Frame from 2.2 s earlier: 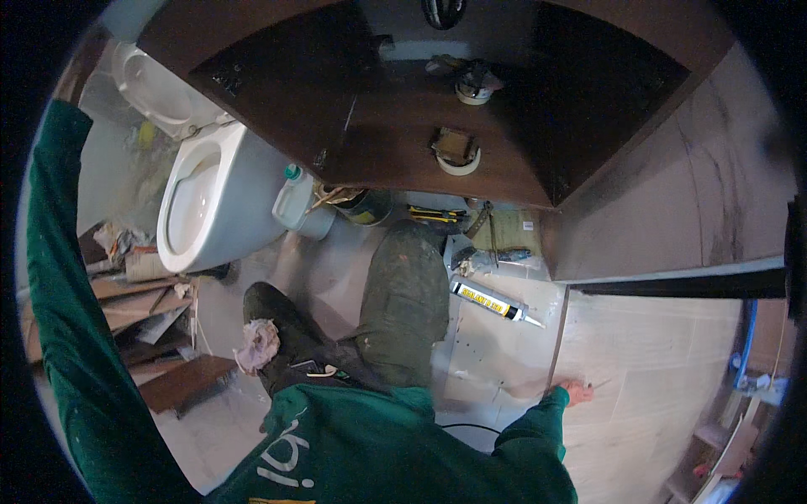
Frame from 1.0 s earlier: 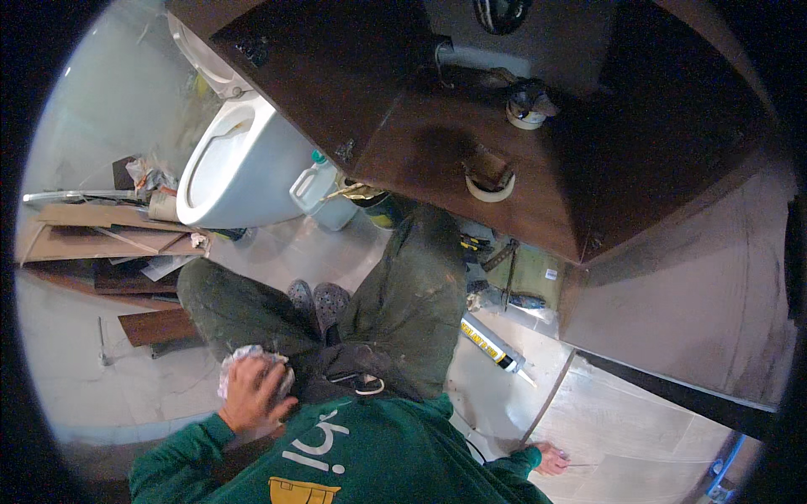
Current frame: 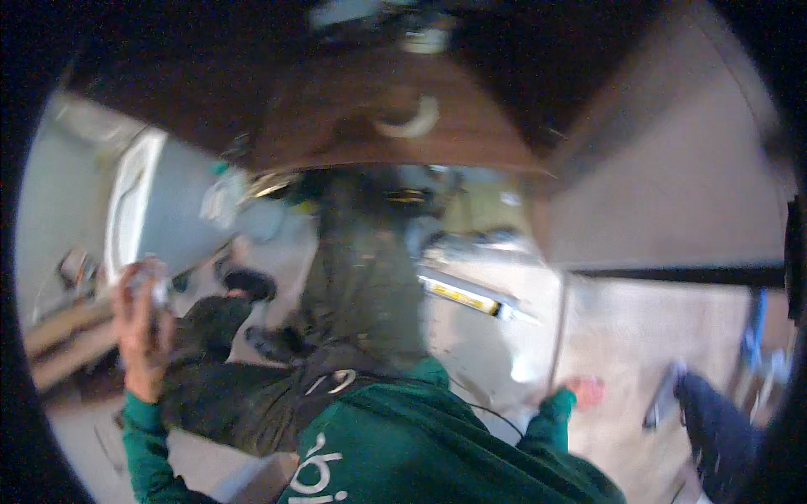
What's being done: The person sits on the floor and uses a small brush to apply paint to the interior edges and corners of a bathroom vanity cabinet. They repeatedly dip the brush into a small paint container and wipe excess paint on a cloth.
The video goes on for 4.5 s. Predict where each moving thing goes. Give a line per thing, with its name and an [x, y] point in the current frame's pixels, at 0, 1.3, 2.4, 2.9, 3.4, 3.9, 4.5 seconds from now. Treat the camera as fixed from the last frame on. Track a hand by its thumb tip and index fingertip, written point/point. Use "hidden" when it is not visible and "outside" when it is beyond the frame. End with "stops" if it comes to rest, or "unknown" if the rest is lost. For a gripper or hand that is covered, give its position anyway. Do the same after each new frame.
stained pale pink cloth: [151, 287] [213, 86] [219, 91] [217, 102] [153, 134] [265, 314] [347, 280]
small thin paintbrush: hidden [619, 357] [619, 358] [619, 358] [621, 356] [623, 359] [442, 170]
left hand: [153, 311]/[150, 276] [240, 123]/[250, 109] [248, 124]/[253, 113] [245, 144]/[251, 127] [197, 141]/[205, 130] [287, 296]/[297, 283] [312, 264]/[309, 232]
right hand: [586, 381]/[600, 381] [606, 355]/[615, 357] [606, 356]/[615, 356] [606, 355]/[615, 357] [606, 355]/[617, 357] [604, 363]/[616, 360] [466, 223]/[458, 212]

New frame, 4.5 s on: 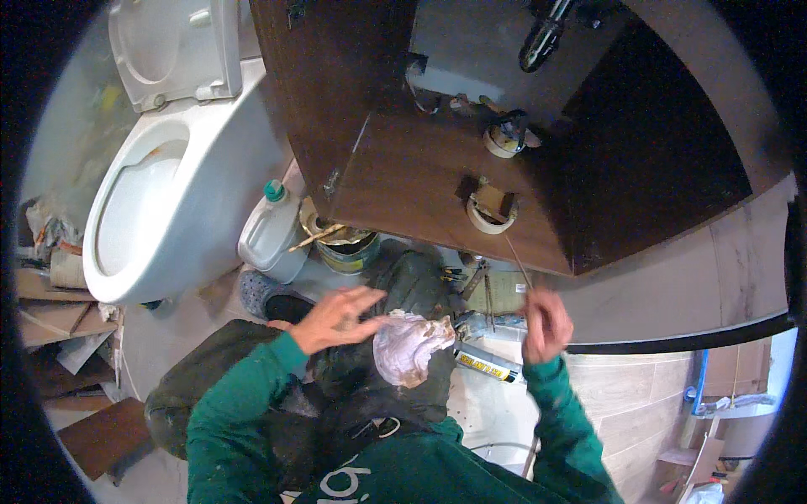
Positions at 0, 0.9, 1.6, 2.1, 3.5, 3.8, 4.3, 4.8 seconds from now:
small thin paintbrush: [523, 271] [544, 199] [550, 205] [567, 222] [408, 135] stops
left hand: [384, 327]/[383, 295] [245, 298]/[238, 307] [245, 319]/[238, 320] [251, 324]/[243, 323] [256, 329]/[248, 331] stops
right hand: [534, 311]/[532, 303] [546, 198]/[539, 205] [555, 206]/[549, 209] [588, 224]/[578, 222] [408, 130]/[403, 128] [408, 134]/[403, 132] [406, 131]/[401, 130] [411, 135]/[405, 133]

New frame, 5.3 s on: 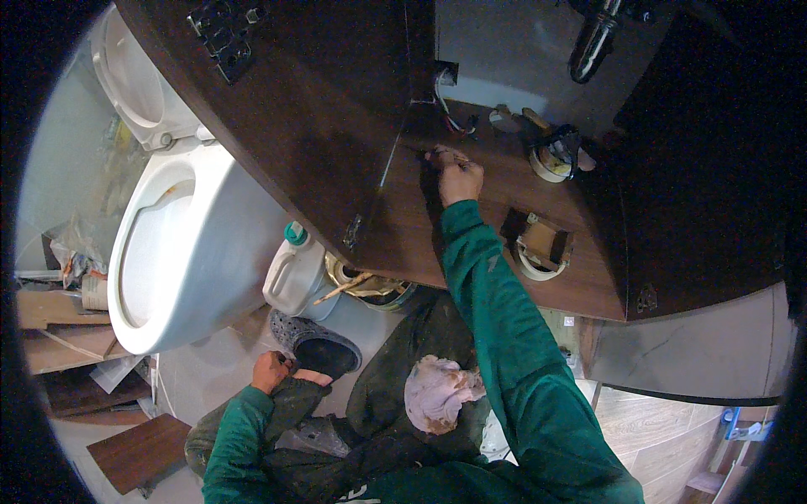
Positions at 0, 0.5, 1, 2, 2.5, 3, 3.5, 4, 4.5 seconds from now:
small thin paintbrush: [441, 156] [443, 159] [441, 163] [446, 168] [442, 160] [444, 171] [442, 172] [443, 183] [450, 177]
right hand: [444, 154]/[440, 153] [447, 158]/[441, 155] [440, 156]/[435, 157] [448, 165]/[442, 162] [443, 159]/[439, 158] [443, 171]/[435, 170] [442, 172]/[434, 170] [440, 181]/[431, 180] [452, 175]/[442, 174]

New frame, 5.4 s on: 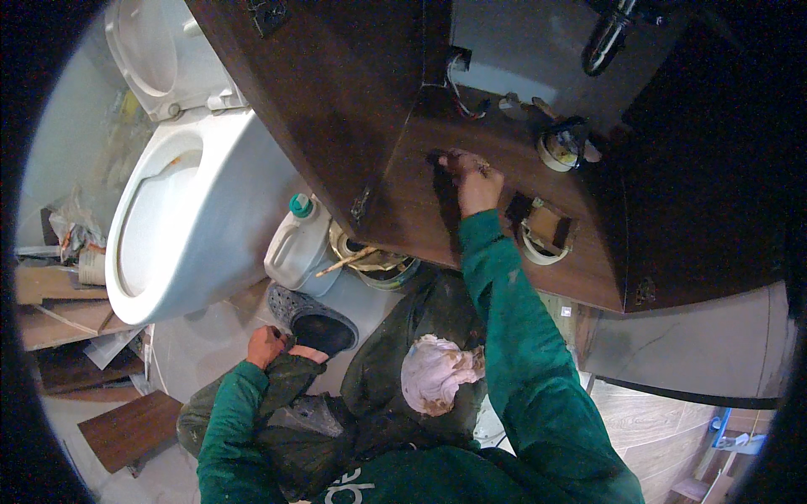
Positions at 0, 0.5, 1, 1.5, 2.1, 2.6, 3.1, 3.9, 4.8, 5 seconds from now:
stained pale pink cloth: [436, 373] [436, 373] [436, 373] [436, 373] [436, 373] [438, 373] [412, 374] [457, 219] [443, 170] [440, 171]
small thin paintbrush: [459, 159] [451, 137] [448, 146] [472, 186] [311, 340] [394, 347] [366, 344] [263, 339] [269, 348] [269, 350]
left hand: [286, 338]/[278, 338] [285, 339]/[279, 338] [285, 338]/[279, 337] [278, 326]/[271, 325] [312, 306]/[350, 300] [415, 349]/[412, 337] [405, 360]/[412, 347] [292, 331]/[298, 321] [295, 342]/[298, 341] [296, 345]/[301, 344]
right hand: [459, 159]/[451, 158] [449, 130]/[450, 130] [450, 149]/[446, 149] [479, 186]/[465, 182] [427, 378]/[425, 357] [454, 356]/[459, 350] [438, 359]/[438, 332] [448, 163]/[456, 161] [432, 136]/[439, 127] [431, 134]/[437, 129]

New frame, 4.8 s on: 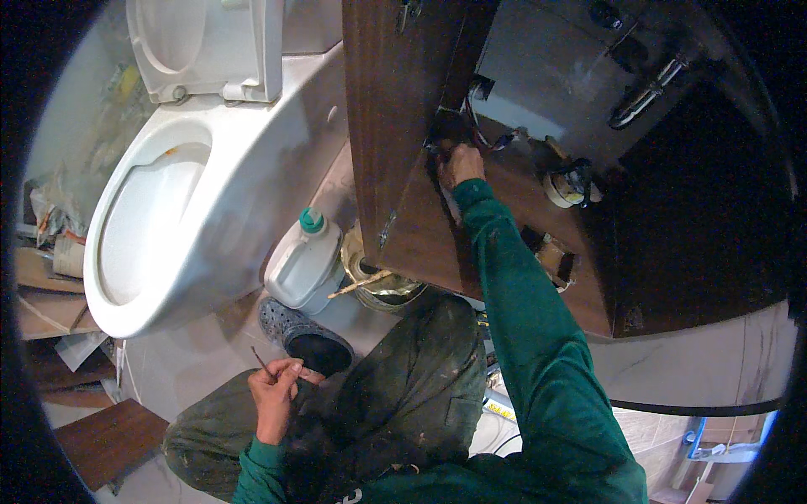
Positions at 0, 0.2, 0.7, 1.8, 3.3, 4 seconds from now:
stained pale pink cloth: [450, 195] [448, 196] [452, 203] [452, 202] [441, 260] [438, 368]
small thin paintbrush: [267, 369] [267, 370] [269, 369] [275, 369] [272, 380] [324, 381]
left hand: [297, 364]/[298, 362] [297, 367]/[301, 366] [298, 365]/[302, 364] [304, 367]/[308, 364] [303, 376]/[308, 377] [321, 359]/[342, 351]
right hand: [441, 160]/[448, 152] [441, 158]/[447, 154] [441, 172]/[444, 148] [434, 171]/[442, 157] [423, 232]/[420, 221] [442, 376]/[437, 354]

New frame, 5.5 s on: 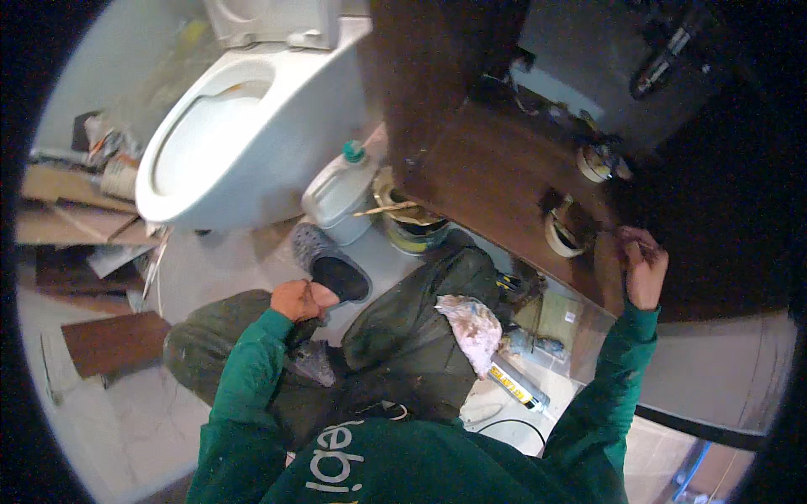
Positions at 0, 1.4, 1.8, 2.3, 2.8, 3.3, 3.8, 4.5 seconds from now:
small thin paintbrush: [629, 238] [622, 245] [622, 245] [630, 251] [633, 260] [631, 267] [625, 268] [620, 279]
left hand: [320, 307]/[310, 296] [309, 295]/[293, 282] [316, 295]/[299, 286] [308, 294]/[301, 285] [314, 293]/[296, 286] [309, 293]/[295, 283] [314, 296]/[298, 284] [459, 250]/[460, 206]
right hand: [626, 238]/[619, 231] [623, 245]/[616, 237] [623, 246]/[614, 241] [639, 256]/[632, 250] [642, 265]/[634, 259] [637, 278]/[631, 269] [629, 263]/[621, 242] [604, 291]/[613, 286]

